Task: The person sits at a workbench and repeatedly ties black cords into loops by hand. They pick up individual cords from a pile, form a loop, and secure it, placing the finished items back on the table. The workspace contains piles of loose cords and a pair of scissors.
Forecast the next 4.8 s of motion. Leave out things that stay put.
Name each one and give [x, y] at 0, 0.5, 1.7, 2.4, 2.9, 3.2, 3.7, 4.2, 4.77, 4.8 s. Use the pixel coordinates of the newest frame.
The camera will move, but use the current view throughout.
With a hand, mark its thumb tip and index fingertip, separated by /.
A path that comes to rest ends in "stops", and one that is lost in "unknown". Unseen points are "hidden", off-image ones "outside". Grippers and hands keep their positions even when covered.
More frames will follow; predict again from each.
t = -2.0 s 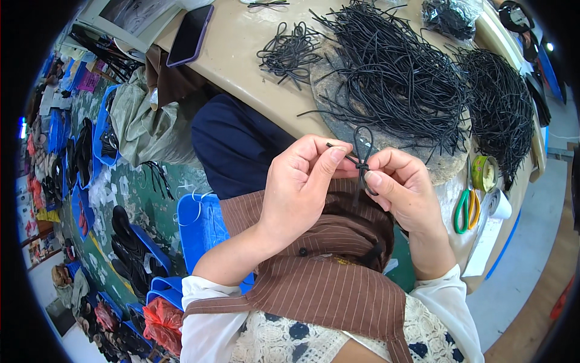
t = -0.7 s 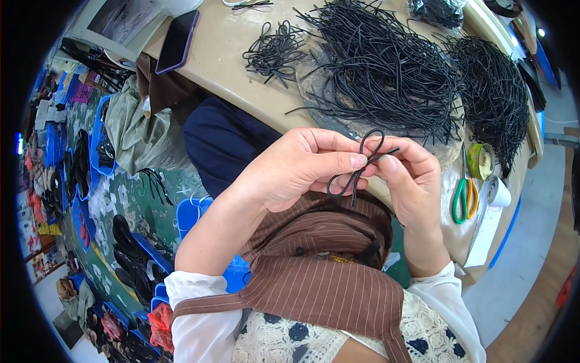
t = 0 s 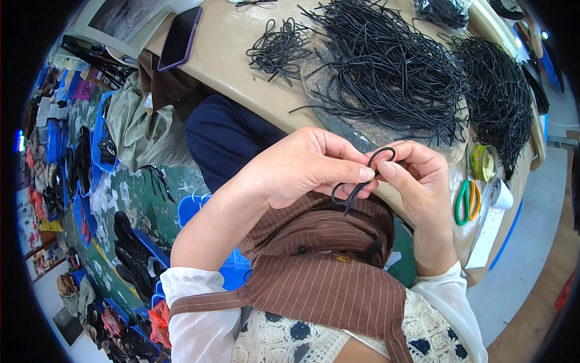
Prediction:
black cord: [372, 174] [364, 167] [349, 172] hidden hidden hidden hidden hidden hidden hidden
black cord: hidden hidden hidden [383, 114] [374, 157] [374, 155] [358, 145] [329, 141] [359, 162] [360, 161]
left hand: [368, 171]/[371, 172] [344, 172]/[349, 166] [324, 164]/[322, 140] [364, 121]/[379, 107] [345, 160]/[364, 149] [347, 163]/[359, 151] [355, 145]/[365, 144] [326, 128]/[337, 124] [354, 161]/[366, 161] [355, 161]/[366, 159]
right hand: [388, 165]/[380, 160] [389, 153]/[382, 152] [374, 183]/[373, 158] [396, 118]/[396, 113] [407, 178]/[390, 178] [400, 183]/[386, 179] [378, 137]/[372, 111] [346, 186]/[343, 144] [374, 158]/[371, 148] [374, 158]/[371, 148]

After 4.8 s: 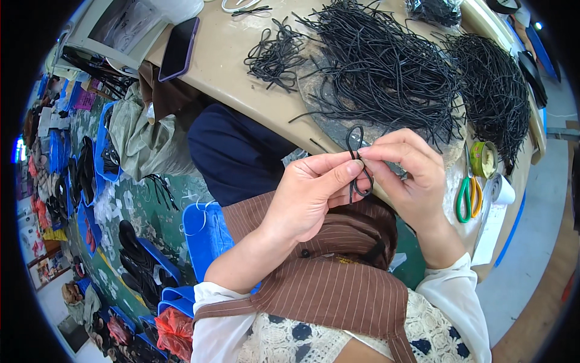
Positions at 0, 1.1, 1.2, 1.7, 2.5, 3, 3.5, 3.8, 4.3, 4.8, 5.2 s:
black cord: [357, 163] [360, 166] [353, 163] [355, 166] [358, 164] [361, 166] [372, 188] [370, 163] [375, 163] [374, 164] [373, 168]
left hand: [352, 163]/[364, 161] [352, 174]/[355, 155] [346, 166]/[349, 154] [343, 165]/[351, 165] [341, 153]/[352, 151] [331, 145]/[335, 148] [363, 183]/[368, 189] [365, 162]/[373, 160] [365, 157]/[367, 163] [364, 160]/[366, 163] [367, 165]/[368, 170]
right hand: [371, 160]/[367, 150] [371, 200]/[365, 186] [359, 189]/[360, 183] [359, 177]/[372, 178] [364, 175]/[377, 164] [377, 176]/[371, 171] [390, 172]/[383, 168] [408, 124]/[382, 128] [393, 150]/[384, 148] [409, 147]/[386, 146] [383, 161]/[377, 158]

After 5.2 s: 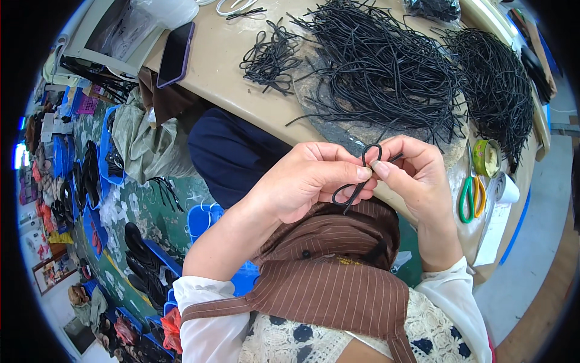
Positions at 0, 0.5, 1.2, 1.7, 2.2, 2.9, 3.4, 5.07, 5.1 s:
black cord: hidden hidden [361, 161] [350, 153] [353, 148] [342, 155] [344, 186] [333, 173] [333, 172]
left hand: [363, 169]/[364, 174] [363, 175]/[367, 175] [283, 91]/[287, 78] [338, 176]/[346, 158] [333, 151]/[345, 148] [340, 150]/[350, 151] [338, 179]/[350, 180] [322, 164]/[331, 164] [323, 164]/[332, 165]
right hand: [380, 164]/[373, 161] [390, 166]/[381, 164] [405, 143]/[402, 122] [363, 164]/[365, 155] [367, 148]/[353, 146] [347, 140]/[347, 131] [378, 187]/[375, 176] [336, 184]/[347, 183] [338, 184]/[349, 183]

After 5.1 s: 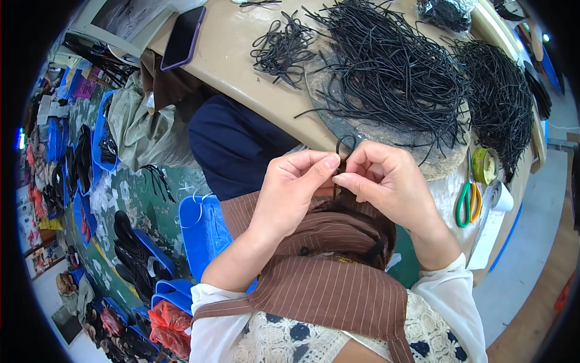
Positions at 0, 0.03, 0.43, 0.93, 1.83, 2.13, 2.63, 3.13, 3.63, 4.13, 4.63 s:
black cord: [341, 168] [341, 168] [349, 169] [351, 167] [363, 188] [369, 192] [377, 161] [380, 168] [379, 184] [336, 164] hidden
left hand: [331, 158]/[340, 159] [332, 159]/[341, 160] [337, 164]/[348, 167] [336, 152]/[346, 152] [331, 157]/[348, 171] [366, 183]/[368, 189] [369, 155]/[375, 157] [372, 164]/[377, 170] [371, 176]/[377, 179] [343, 122]/[346, 120] [386, 179]/[396, 160]
right hand: [344, 180]/[354, 179] [345, 180]/[357, 179] [349, 183]/[366, 175] [354, 176]/[366, 164] [379, 184]/[370, 179] [379, 174]/[377, 171] [399, 152]/[392, 146] [401, 160]/[393, 150] [401, 171]/[389, 166] [439, 152]/[433, 133] [417, 168]/[418, 161]

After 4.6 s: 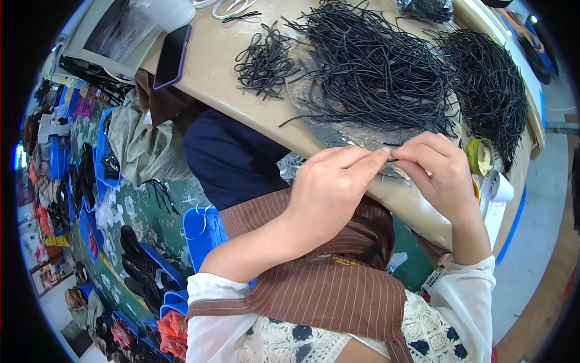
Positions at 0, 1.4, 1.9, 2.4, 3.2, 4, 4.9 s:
black cord: [391, 156] [334, 162] [349, 190] [348, 221] [342, 202] [346, 192] [354, 185]
left hand: [370, 179]/[378, 159] [333, 167]/[342, 165] [342, 190]/[351, 193] [340, 231]/[339, 191] [335, 209]/[341, 195] [340, 185]/[348, 184] [341, 174]/[351, 173]
right hand: [402, 166]/[403, 158] [338, 183]/[345, 147] [366, 194]/[365, 185] [379, 223]/[381, 215] [352, 231]/[346, 216] [353, 203]/[363, 200] [358, 193]/[370, 182]

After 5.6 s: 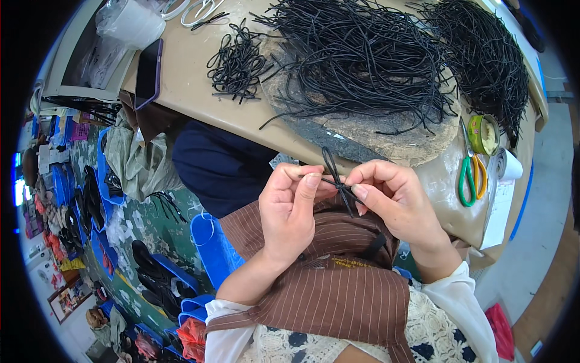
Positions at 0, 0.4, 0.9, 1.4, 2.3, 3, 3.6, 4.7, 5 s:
black cord: [341, 186] [354, 218] [359, 175] [364, 185] hidden hidden hidden hidden hidden
black cord: hidden hidden hidden hidden [410, 130] [521, 55] hidden hidden hidden
black cord: hidden hidden hidden hidden hidden [384, 160] [384, 160] [331, 151] [323, 173]
left hand: [314, 177]/[319, 172] [318, 178]/[347, 200] [347, 174]/[356, 175] [351, 182]/[359, 183] [219, 96]/[207, 69] [390, 99]/[398, 67] [313, 156]/[321, 138] [322, 147]/[332, 143] [323, 152]/[337, 150]
right hand: [356, 190]/[352, 186] [374, 200]/[368, 191] [376, 164]/[364, 155] [387, 166]/[372, 165] [425, 141]/[421, 127] unknown

